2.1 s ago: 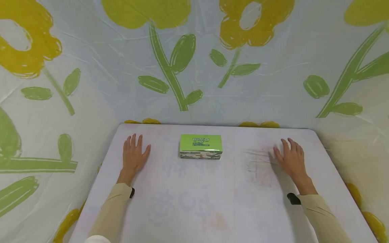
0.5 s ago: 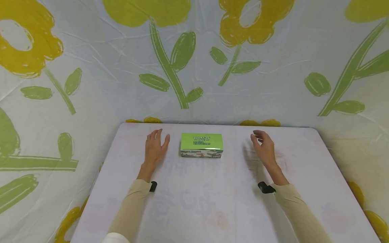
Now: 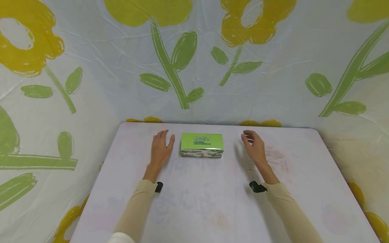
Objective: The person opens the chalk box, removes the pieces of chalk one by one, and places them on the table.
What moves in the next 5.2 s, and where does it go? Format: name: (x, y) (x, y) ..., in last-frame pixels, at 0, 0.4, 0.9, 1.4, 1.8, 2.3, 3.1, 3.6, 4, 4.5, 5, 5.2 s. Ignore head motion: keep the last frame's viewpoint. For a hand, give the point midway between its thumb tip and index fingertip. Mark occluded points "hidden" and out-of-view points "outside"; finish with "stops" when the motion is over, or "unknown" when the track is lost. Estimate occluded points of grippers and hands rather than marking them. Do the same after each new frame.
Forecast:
green cardboard chalk box: (202, 145) (202, 145) (202, 145) (203, 145) (204, 146) (206, 149) (206, 153) stops
left hand: (177, 134) (183, 134) (189, 135) (190, 136) (191, 138) (193, 140) (194, 145) (197, 151) stops
right hand: (250, 134) (243, 134) (234, 136) (228, 136) (230, 138) (232, 140) (233, 144) (232, 143) (221, 150) (216, 154) stops

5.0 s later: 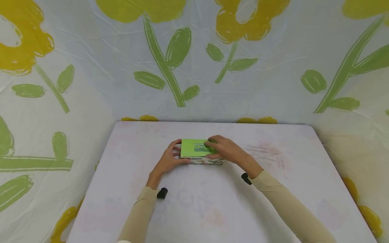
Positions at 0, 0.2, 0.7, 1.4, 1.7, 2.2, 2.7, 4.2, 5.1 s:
right hand: (212, 151) (213, 150) (212, 148) (228, 143) (230, 143) (230, 136) (228, 133) (228, 135) (227, 151)

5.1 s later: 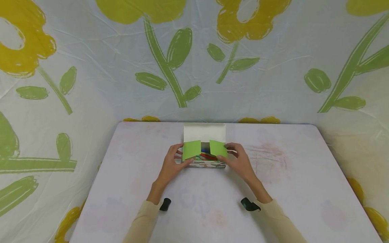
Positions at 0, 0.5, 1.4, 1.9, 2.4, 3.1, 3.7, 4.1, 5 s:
left hand: (195, 152) (195, 155) (188, 157) (185, 159) (185, 160) (187, 160) (189, 161) (199, 162) (200, 160)
right hand: (229, 151) (229, 155) (239, 157) (241, 157) (237, 160) (236, 162) (237, 161) (234, 162) (218, 149)

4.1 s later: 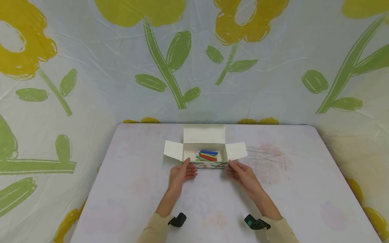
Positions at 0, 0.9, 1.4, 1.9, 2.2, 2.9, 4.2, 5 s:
blue chalk stick: (209, 152) (209, 152) (209, 152) (209, 152) (205, 151) (207, 150) (244, 134) (256, 146)
right hand: (234, 163) (217, 150) (213, 151) (212, 154) (214, 154) (212, 153) (251, 133) (263, 144)

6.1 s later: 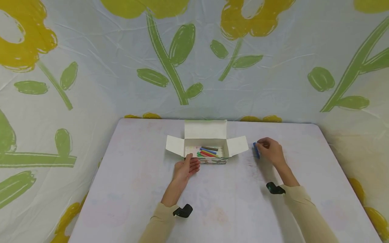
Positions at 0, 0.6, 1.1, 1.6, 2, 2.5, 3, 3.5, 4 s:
red chalk stick: (208, 154) (208, 154) (208, 154) (208, 154) (208, 154) (208, 154) (205, 154) (205, 154) (212, 144)
right hand: (264, 143) (256, 132) (240, 132) (223, 140) (214, 146) (209, 152) (210, 154) (211, 154) (215, 146)

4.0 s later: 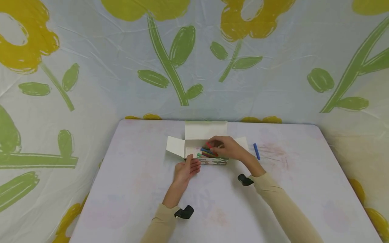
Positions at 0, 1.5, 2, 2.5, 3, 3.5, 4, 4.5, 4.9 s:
red chalk stick: (212, 144) (256, 136) (263, 145) (263, 152) stops
right hand: (216, 147) (264, 133) (271, 142) (270, 150) (271, 145) (266, 135) (252, 130) (232, 137) (221, 144)

